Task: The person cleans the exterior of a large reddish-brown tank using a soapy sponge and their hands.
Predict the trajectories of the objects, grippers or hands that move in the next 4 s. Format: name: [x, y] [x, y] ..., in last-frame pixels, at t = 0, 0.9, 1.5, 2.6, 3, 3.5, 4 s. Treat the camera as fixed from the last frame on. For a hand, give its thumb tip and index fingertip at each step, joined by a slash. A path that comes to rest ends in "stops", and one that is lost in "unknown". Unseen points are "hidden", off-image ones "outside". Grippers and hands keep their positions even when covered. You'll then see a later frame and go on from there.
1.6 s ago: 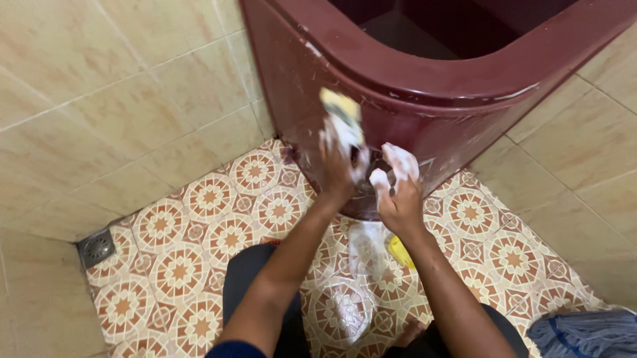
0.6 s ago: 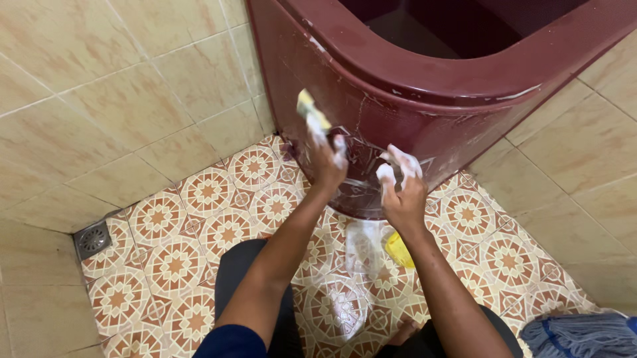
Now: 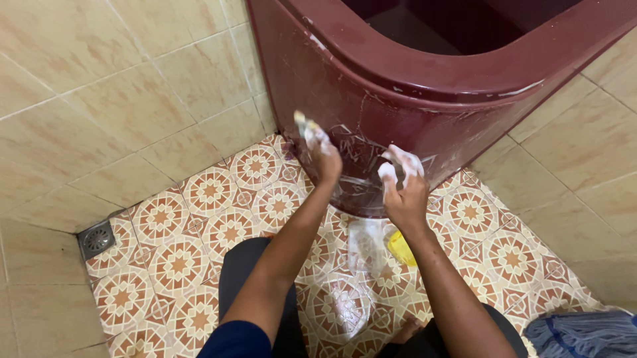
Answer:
yellow and green sponge: [307, 125] [331, 94] [411, 130] [499, 122] [444, 182] [466, 162] [491, 137]
left hand: [329, 139]/[319, 132] [360, 141]/[338, 114] [409, 189]/[408, 154] [412, 188]/[412, 162] [407, 201]/[407, 185] [411, 205]/[419, 178] [427, 214]/[432, 182]
right hand: [387, 169]/[393, 148] [397, 164]/[401, 146] [393, 168]/[411, 140] [491, 144]/[500, 129] [440, 187]/[433, 184] [451, 176]/[451, 172] [481, 151]/[493, 139]

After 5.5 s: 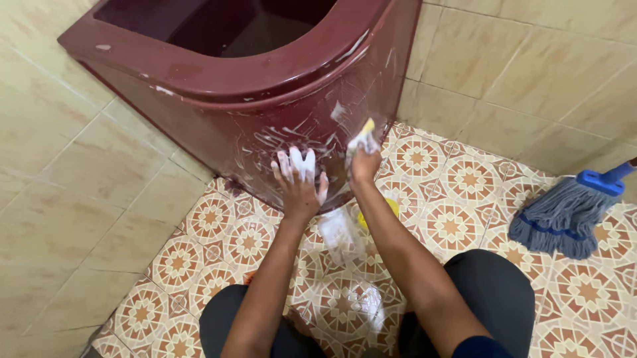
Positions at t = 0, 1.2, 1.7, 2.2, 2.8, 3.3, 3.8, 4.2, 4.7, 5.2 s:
yellow and green sponge: [362, 135] [364, 142] [349, 95] [343, 93] [352, 98] [346, 114] [367, 102] [344, 93] [355, 108] [363, 107]
left hand: [322, 172]/[309, 151] [339, 174]/[338, 149] [318, 147]/[287, 135] [324, 152]/[294, 140] [327, 161]/[314, 143] [325, 163]/[316, 144] [325, 162]/[319, 144] stops
right hand: [359, 144]/[365, 135] [360, 149]/[365, 136] [347, 120]/[355, 99] [345, 115]/[351, 99] [355, 116]/[361, 101] [350, 129]/[353, 116] [367, 118]/[372, 101] [348, 110]/[351, 94] [346, 131]/[353, 115] [359, 120]/[369, 101]

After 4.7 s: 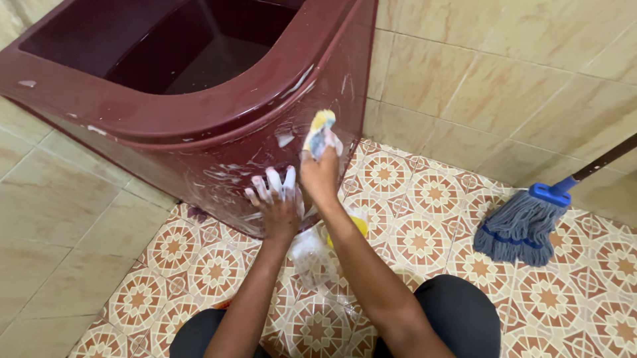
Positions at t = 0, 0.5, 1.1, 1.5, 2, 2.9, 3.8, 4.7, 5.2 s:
yellow and green sponge: [318, 131] [326, 131] [248, 145] [181, 156] [191, 136] [204, 170] [173, 193] [158, 167] [199, 200]
left hand: [296, 189]/[290, 170] [295, 188]/[286, 169] [251, 197]/[219, 179] [234, 189]/[201, 167] [235, 165]/[196, 155] [254, 198]/[230, 179] [176, 184]/[170, 182] [170, 177]/[167, 171] [205, 195]/[200, 193]
right hand: [311, 155]/[318, 139] [323, 144]/[332, 124] [240, 176]/[252, 149] [203, 191]/[192, 165] [242, 167]/[238, 142] [229, 191]/[219, 178] [192, 205]/[186, 193] [203, 208]/[200, 189] [250, 198]/[249, 186]

